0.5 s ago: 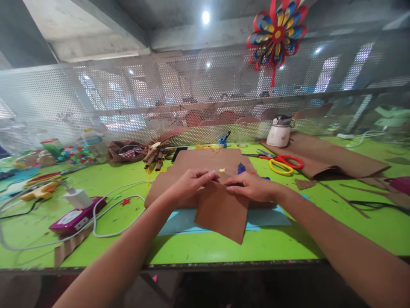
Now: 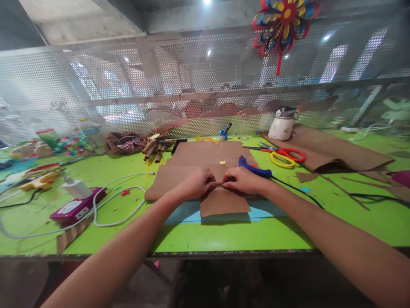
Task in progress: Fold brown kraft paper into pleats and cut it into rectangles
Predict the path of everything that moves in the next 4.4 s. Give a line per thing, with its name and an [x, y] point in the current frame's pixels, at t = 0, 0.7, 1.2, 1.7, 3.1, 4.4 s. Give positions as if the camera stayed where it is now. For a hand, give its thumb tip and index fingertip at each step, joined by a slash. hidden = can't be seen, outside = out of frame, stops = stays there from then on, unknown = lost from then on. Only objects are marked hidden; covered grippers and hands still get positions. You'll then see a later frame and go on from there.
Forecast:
left hand: [215, 184]/[214, 185] [213, 187]/[214, 188] [204, 190]/[212, 191] [204, 190]/[213, 192] [220, 183]/[219, 188] [214, 182]/[217, 183]
right hand: [223, 185]/[223, 186] [226, 187]/[224, 189] [234, 187]/[233, 189] [237, 189]/[235, 191] [227, 179]/[220, 169] [226, 181]/[228, 185]

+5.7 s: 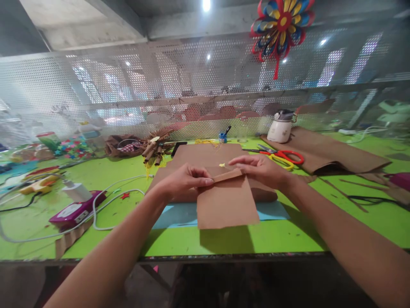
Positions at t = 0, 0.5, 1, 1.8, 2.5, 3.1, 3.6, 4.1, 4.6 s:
small pleated brown kraft paper: [226, 200] [216, 182] [227, 209] [222, 199] [221, 196] [222, 198] [218, 204] [217, 201] [216, 200]
left hand: [214, 184]/[211, 188] [221, 195]/[222, 199] [223, 186]/[223, 187] [218, 190]/[216, 190] [206, 194]/[213, 194] [206, 195]/[213, 197] [212, 181]/[211, 189] [211, 193]/[213, 193] [215, 182]/[211, 192]
right hand: [238, 171]/[228, 169] [234, 185]/[229, 184] [225, 191]/[224, 194] [224, 190]/[222, 191] [232, 191]/[231, 195] [235, 196]/[234, 197] [230, 185]/[229, 190] [229, 180]/[224, 184] [228, 181]/[222, 183]

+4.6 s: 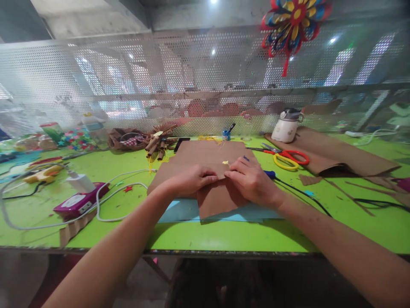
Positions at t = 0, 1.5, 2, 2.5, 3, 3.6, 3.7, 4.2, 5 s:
small pleated brown kraft paper: [220, 196] [224, 194] [223, 193] [223, 196] [225, 195] [225, 188] [220, 170] [225, 197] [223, 193]
left hand: [219, 179]/[214, 188] [220, 184]/[221, 188] [222, 180]/[221, 185] [215, 183]/[212, 189] [213, 180]/[205, 186] [225, 192]/[228, 199] [224, 187]/[230, 188] [223, 177]/[222, 181] [217, 186]/[218, 187]
right hand: [232, 178]/[226, 180] [230, 182]/[226, 184] [231, 181]/[231, 186] [232, 181]/[235, 189] [241, 174]/[236, 179] [235, 189]/[226, 186] [233, 179]/[224, 177] [228, 182]/[223, 185] [228, 186]/[227, 188]

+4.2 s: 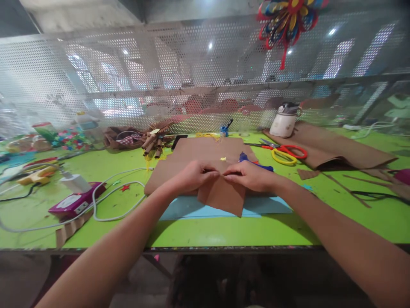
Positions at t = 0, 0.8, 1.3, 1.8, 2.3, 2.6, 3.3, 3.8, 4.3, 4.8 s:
small pleated brown kraft paper: [222, 193] [221, 190] [221, 188] [221, 190] [220, 193] [219, 189] [220, 189] [225, 187] stops
left hand: [220, 173]/[219, 178] [214, 182]/[215, 183] [205, 185]/[214, 186] [206, 188]/[214, 189] [214, 173]/[210, 182] [217, 172]/[215, 181] [220, 178]/[219, 185] [220, 179]/[221, 182] [218, 177]/[224, 175] [217, 175]/[219, 178]
right hand: [225, 178]/[221, 181] [226, 182]/[225, 184] [233, 184]/[230, 186] [237, 186]/[233, 189] [234, 176]/[226, 178] [234, 170]/[224, 174] [236, 174]/[222, 161] [229, 172]/[230, 174] stops

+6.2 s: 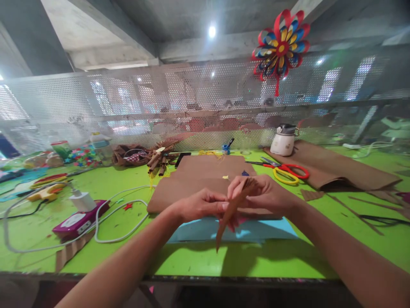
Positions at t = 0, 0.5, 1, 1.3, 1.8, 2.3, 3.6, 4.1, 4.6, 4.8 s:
small pleated brown kraft paper: [233, 208] [234, 216] [224, 211] [225, 211] [225, 212] [227, 211] [217, 208] [218, 208] [216, 211] [218, 207]
left hand: [232, 208]/[234, 216] [227, 195]/[228, 196] [217, 203]/[217, 204] [220, 203]/[221, 203] [217, 206]/[217, 207] [217, 211]/[215, 210] [216, 194]/[206, 205] [220, 197]/[215, 205] [221, 200]/[216, 208] [220, 200]/[219, 204]
right hand: [242, 206]/[235, 201] [230, 203]/[229, 207] [228, 204]/[227, 205] [227, 206]/[226, 205] [231, 206]/[228, 207] [240, 207]/[238, 209] [233, 194]/[231, 200] [233, 192]/[229, 198] [233, 196]/[223, 186] [231, 195]/[224, 184]

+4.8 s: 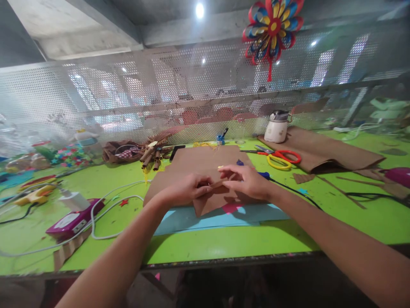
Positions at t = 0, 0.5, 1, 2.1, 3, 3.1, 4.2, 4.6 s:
small pleated brown kraft paper: [213, 197] [217, 191] [221, 191] [220, 198] [221, 195] [221, 195] [216, 188] [221, 200]
left hand: [214, 190]/[214, 194] [217, 188]/[218, 187] [217, 188]/[215, 191] [217, 192]/[217, 194] [210, 188]/[205, 197] [210, 188]/[206, 196] [211, 175]/[216, 181] [218, 187]/[218, 189]
right hand: [225, 185]/[218, 174] [222, 183]/[225, 183] [225, 183]/[226, 182] [224, 190]/[223, 195] [229, 185]/[237, 195] [229, 185]/[239, 194] [225, 186]/[219, 187] [223, 190]/[219, 192]

